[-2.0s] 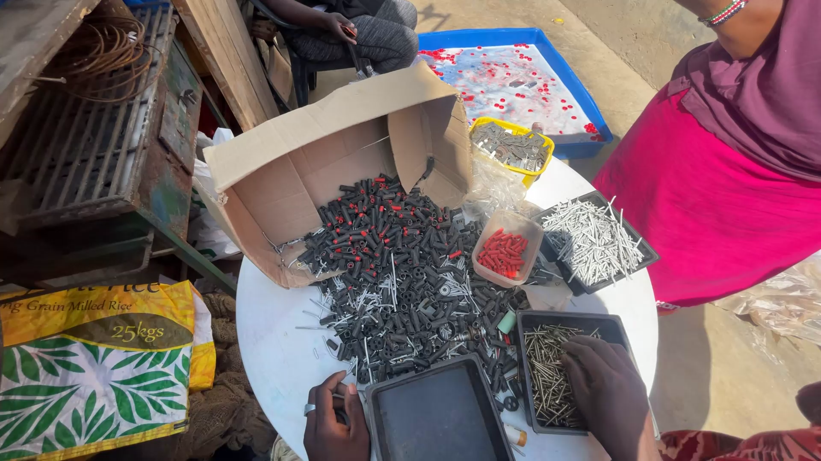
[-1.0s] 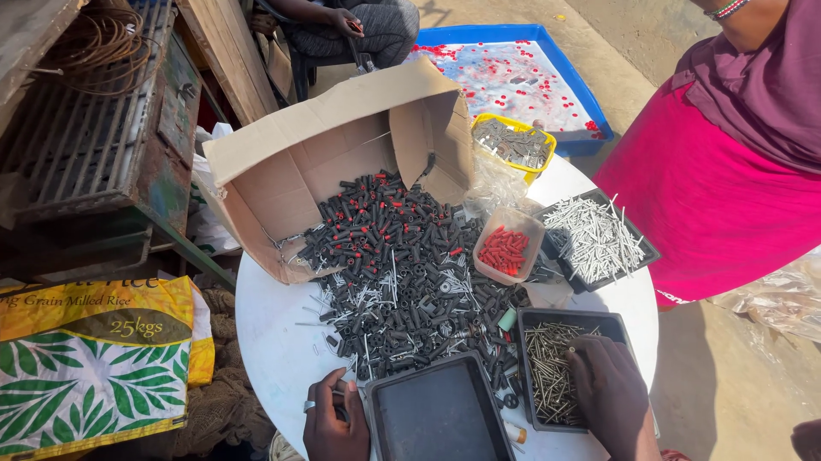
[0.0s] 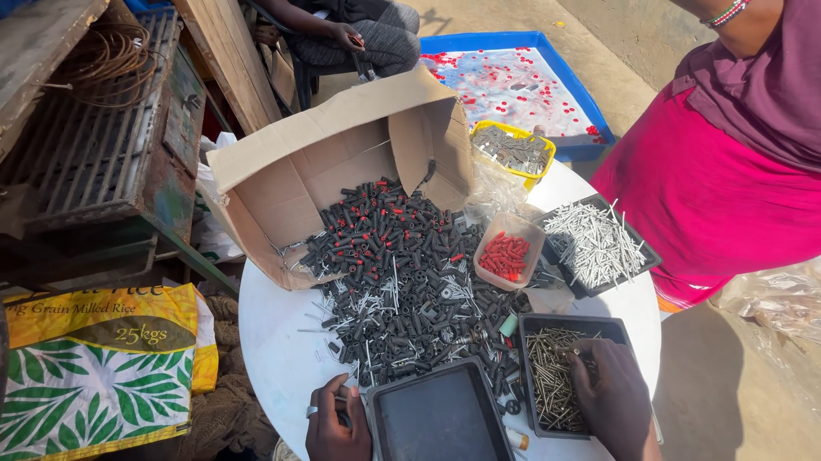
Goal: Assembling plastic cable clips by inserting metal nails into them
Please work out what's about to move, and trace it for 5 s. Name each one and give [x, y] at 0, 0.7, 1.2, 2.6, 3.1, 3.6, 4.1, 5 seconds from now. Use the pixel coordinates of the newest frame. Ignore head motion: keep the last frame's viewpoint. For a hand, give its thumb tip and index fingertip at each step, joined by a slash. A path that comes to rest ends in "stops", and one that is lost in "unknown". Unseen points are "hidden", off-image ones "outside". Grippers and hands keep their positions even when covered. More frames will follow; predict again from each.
left hand: [353, 387]/[348, 376] [353, 390]/[347, 377] [353, 389]/[347, 377] [389, 341]/[376, 306] [414, 340]/[392, 297] [413, 326]/[398, 293] [411, 320]/[408, 297] [413, 303]/[423, 269]
right hand: [572, 359]/[573, 352] [588, 355]/[591, 350] [599, 357]/[599, 348] [500, 343]/[489, 329] [431, 360]/[429, 288] [440, 323]/[430, 289] [433, 323]/[428, 281] [440, 274]/[429, 259]

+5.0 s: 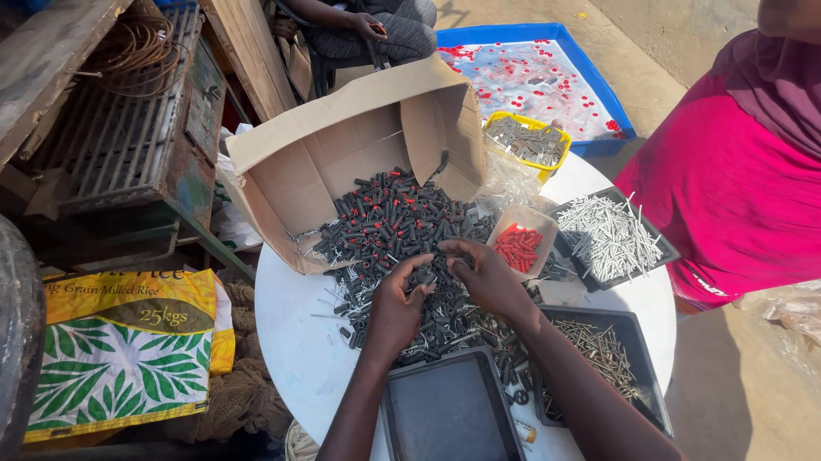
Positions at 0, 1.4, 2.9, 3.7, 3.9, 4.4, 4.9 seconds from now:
black plastic clip with red tip: hidden hidden hidden [418, 322] [429, 325] [439, 337] [449, 354]
white metal nail: hidden hidden hidden [551, 257] [470, 321] [455, 338] [452, 355]
left hand: [422, 288]/[432, 255] [389, 279]/[394, 255] [403, 288]/[402, 285] [428, 317]/[428, 313] [425, 321]/[431, 319] [433, 333]/[440, 330] [436, 353]/[447, 348]
right hand: [449, 260]/[438, 246] [435, 292]/[418, 275] [593, 243]/[604, 232] [563, 267]/[552, 259] [478, 327]/[473, 324] [468, 342]/[457, 336] [471, 361]/[461, 358]

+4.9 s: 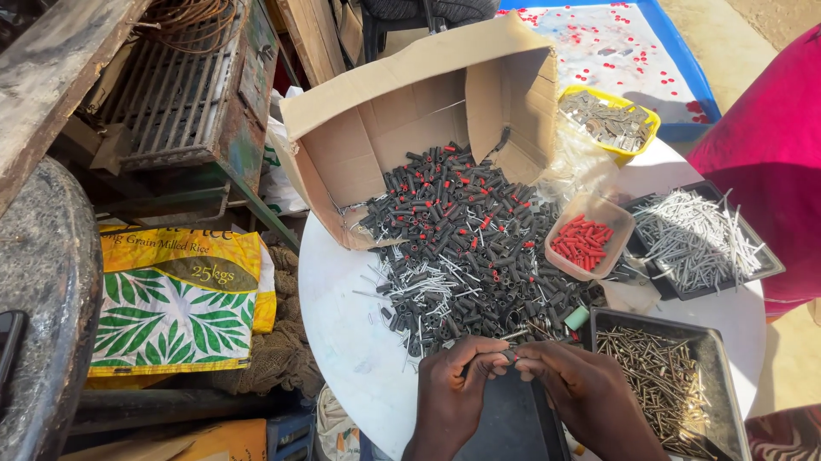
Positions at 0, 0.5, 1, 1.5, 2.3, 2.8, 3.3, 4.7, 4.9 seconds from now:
black plastic clip with red tip: [505, 355] [484, 360] [501, 364] [498, 383] [504, 385] hidden hidden hidden hidden
white metal nail: [509, 356] [502, 372] [518, 365] [516, 384] [534, 348] [545, 328] [548, 332] [531, 315] [538, 310]
left hand: [492, 352]/[505, 348] [479, 353]/[486, 340] [490, 361]/[485, 358] [489, 383]/[492, 385] [499, 388]/[501, 381] [450, 299]/[444, 274] [447, 289]/[453, 273] [453, 236]/[457, 234] [451, 239]/[460, 228]
right hand: [530, 365]/[518, 359] [516, 384]/[503, 381] [538, 359]/[519, 355] [534, 367]/[519, 360] [513, 384]/[503, 386] [568, 333]/[560, 335] [571, 333]/[562, 334] [554, 343]/[558, 333] [562, 339]/[562, 333]

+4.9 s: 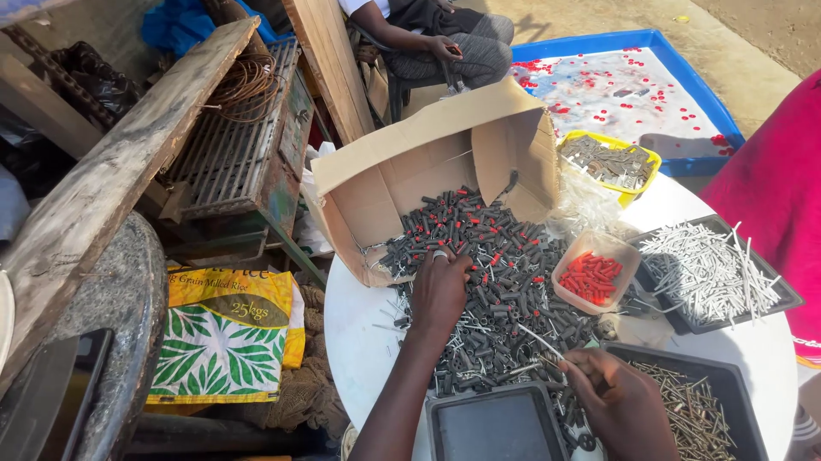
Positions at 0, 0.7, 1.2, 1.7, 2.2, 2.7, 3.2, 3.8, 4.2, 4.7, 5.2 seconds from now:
black plastic clip with red tip: hidden hidden [469, 348] [476, 347] [487, 375] [478, 417] [493, 434] outside [505, 460] outside outside
white metal nail: [541, 342] [542, 346] [538, 358] [509, 374] [509, 394] [502, 427] [514, 437] [505, 438] [500, 439] [494, 439] [494, 437]
left hand: [459, 275]/[467, 265] [463, 280]/[461, 276] [466, 333]/[472, 333] [470, 333]/[472, 338] [478, 358]/[477, 362] [462, 406]/[457, 409] [472, 423]/[479, 420] [476, 439]/[486, 448] [486, 431]/[495, 443] [463, 434]/[480, 421] [488, 420]/[473, 422]
right hand: [564, 370]/[566, 365] [566, 376]/[566, 367] [566, 377]/[564, 376] [537, 400]/[532, 397] [525, 412]/[521, 406] [520, 427]/[509, 430] [514, 444]/[509, 435] outside outside [580, 413]/[569, 403] [586, 413]/[577, 404]

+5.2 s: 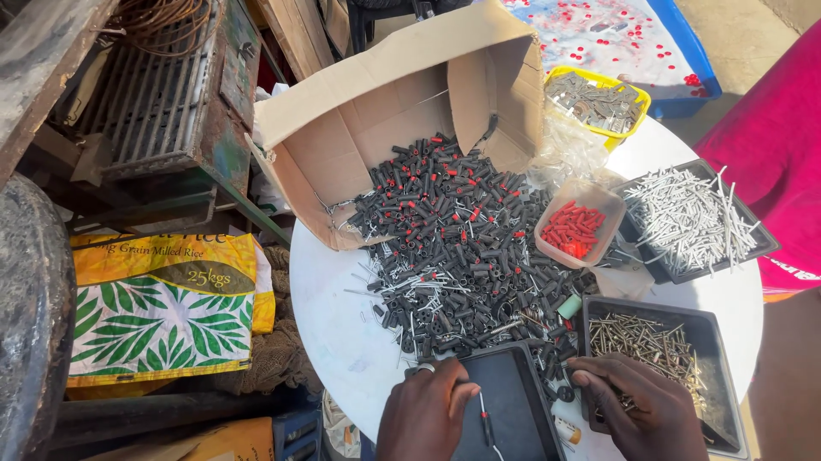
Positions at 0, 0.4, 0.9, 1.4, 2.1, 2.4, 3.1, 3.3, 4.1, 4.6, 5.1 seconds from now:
black plastic clip with red tip: [488, 429] [486, 422] [484, 413] [469, 388] [474, 375] [478, 379] [476, 381] [467, 385] [474, 375] [472, 378] [470, 382]
white metal nail: [482, 402] [486, 398] [491, 393] [456, 364] [457, 352] [459, 353] [448, 364] [440, 370] [447, 364] [451, 361] [440, 369]
white metal nail: hidden hidden hidden [475, 294] [511, 405] [511, 398] [503, 394] [492, 400] [493, 402] [488, 392] [495, 390]
left hand: [476, 386]/[460, 389] [478, 403]/[477, 395] [490, 412]/[487, 406] [463, 372]/[463, 370] [460, 360]/[466, 361] [464, 360]/[472, 365] [464, 369]/[458, 374] [456, 375]/[451, 380] [457, 370]/[461, 368] [461, 370]/[463, 370] [456, 373]/[449, 380]
right hand: [580, 379]/[571, 369] [575, 362]/[569, 352] [466, 304]/[477, 310] [485, 298]/[507, 309] [535, 411]/[550, 452] [531, 399]/[544, 439] [517, 399]/[533, 440] [507, 401]/[502, 410] [510, 406]/[495, 401] [505, 403]/[501, 399] [494, 399]/[485, 387]

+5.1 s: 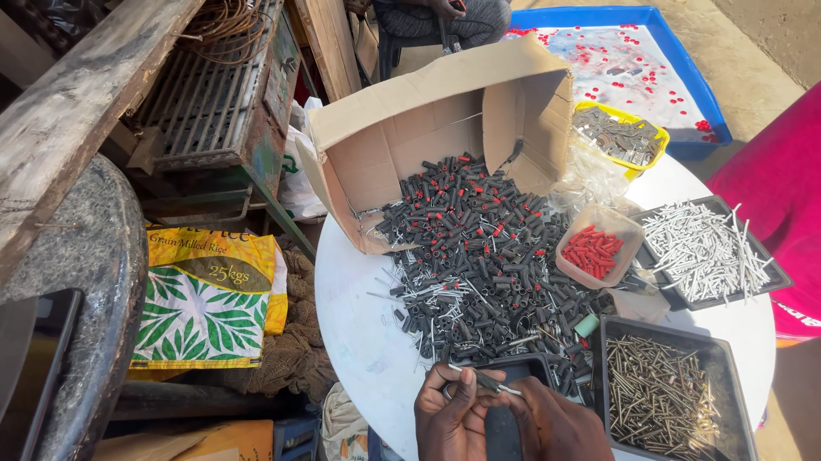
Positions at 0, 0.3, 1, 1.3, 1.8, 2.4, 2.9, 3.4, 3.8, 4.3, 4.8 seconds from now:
black plastic clip with red tip: [486, 382] [487, 388] [489, 397] [495, 405] [494, 408] [492, 413] [490, 429] [494, 435] [494, 424] [508, 403] [500, 434]
white metal nail: [457, 368] [455, 376] [456, 381] [463, 392] [460, 393] [457, 397] [456, 410] [462, 413] [464, 402] [476, 386] [465, 420]
white metal nail: [509, 391] [514, 398] [518, 406] [524, 418] [523, 425] [519, 436] [516, 455] outside [515, 450] [532, 418] [523, 448]
left hand: [472, 373]/[464, 380] [471, 377]/[465, 389] [472, 388]/[467, 394] [479, 392]/[468, 401] [476, 393]/[468, 404] [473, 401]/[464, 406] [473, 412]/[462, 417] [478, 419]/[472, 418] [481, 409]/[472, 411] [495, 388]/[496, 390] [488, 418]/[487, 423]
right hand: [509, 399]/[499, 388] [508, 401]/[503, 406] [510, 414]/[500, 412] [515, 417]/[505, 430] [514, 421]/[504, 424] [515, 430]/[505, 451] [506, 445]/outside [526, 460]/outside [517, 448]/[517, 432] [530, 423]/[516, 428] [516, 452]/[512, 448]

